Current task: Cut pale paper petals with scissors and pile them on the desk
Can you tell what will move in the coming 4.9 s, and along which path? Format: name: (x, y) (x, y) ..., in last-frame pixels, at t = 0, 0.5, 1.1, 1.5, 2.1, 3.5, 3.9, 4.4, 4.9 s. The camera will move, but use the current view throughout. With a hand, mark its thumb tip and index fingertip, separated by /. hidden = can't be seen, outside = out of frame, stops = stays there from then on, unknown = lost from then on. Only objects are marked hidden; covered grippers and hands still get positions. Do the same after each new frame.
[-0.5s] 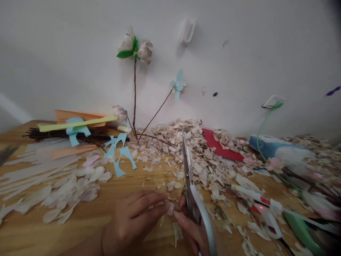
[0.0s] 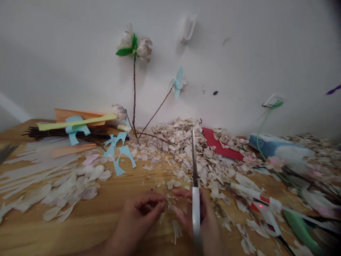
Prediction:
white-handled scissors: (196, 185) (193, 191) (201, 184) (201, 175) (203, 174) (204, 170) (209, 173) (245, 160) (228, 163)
small pale paper petal: (168, 202) (172, 208) (162, 189) (108, 144) hidden hidden hidden hidden hidden
branching light blue paper scrap: (110, 146) (110, 146) (110, 146) (110, 146) (110, 146) (111, 140) (121, 142) hidden hidden
left hand: (167, 202)/(168, 201) (174, 207)/(175, 210) (161, 188)/(161, 190) (111, 145)/(109, 146) (95, 154)/(96, 154) (122, 152)/(121, 147) (129, 152)/(131, 151) (190, 224)/(193, 211) unknown
right hand: (172, 207)/(179, 194) (175, 203)/(182, 198) (184, 195)/(191, 192) (186, 193)/(192, 187) (190, 191)/(195, 185) (194, 186)/(197, 182) (198, 184)/(202, 180) (224, 181)/(231, 172) (211, 180)/(219, 175)

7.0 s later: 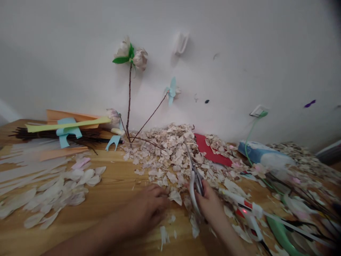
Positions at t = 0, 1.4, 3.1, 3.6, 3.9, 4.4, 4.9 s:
white-handled scissors: (194, 172) (195, 184) hidden hidden (186, 196) (213, 177) (177, 180)
folded pale paper piece: hidden (174, 199) (164, 173) (163, 172) (163, 179) (162, 191) (162, 202)
left hand: (164, 214)/(176, 207) (171, 200)/(169, 204) (158, 184)/(162, 162) (157, 186)/(161, 162) (157, 175)/(154, 163) (180, 245)/(195, 234) (162, 200)/(159, 201)
right hand: (189, 186)/(190, 182) (180, 201)/(187, 196) unknown

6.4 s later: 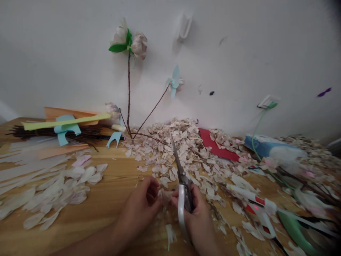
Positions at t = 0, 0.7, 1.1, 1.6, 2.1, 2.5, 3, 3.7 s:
white-handled scissors: (183, 181) (189, 191) (186, 184) (186, 184) (199, 178) (196, 181) (192, 185) (199, 180)
folded pale paper piece: (165, 197) (162, 189) (162, 188) (168, 193) (171, 190) (170, 186) (170, 193) (171, 197)
left hand: (163, 194)/(160, 191) (164, 190)/(155, 182) (165, 188)/(153, 182) (170, 197)/(162, 190) (167, 196)/(160, 185) (160, 188)/(155, 173) (169, 192)/(166, 186) (171, 203)/(167, 187)
right hand: (171, 196)/(177, 191) (166, 213)/(173, 199) (169, 198)/(176, 188) (171, 198)/(180, 190) (180, 188)/(188, 187) (178, 191)/(185, 190) (173, 197)/(181, 194) (180, 190)/(187, 192)

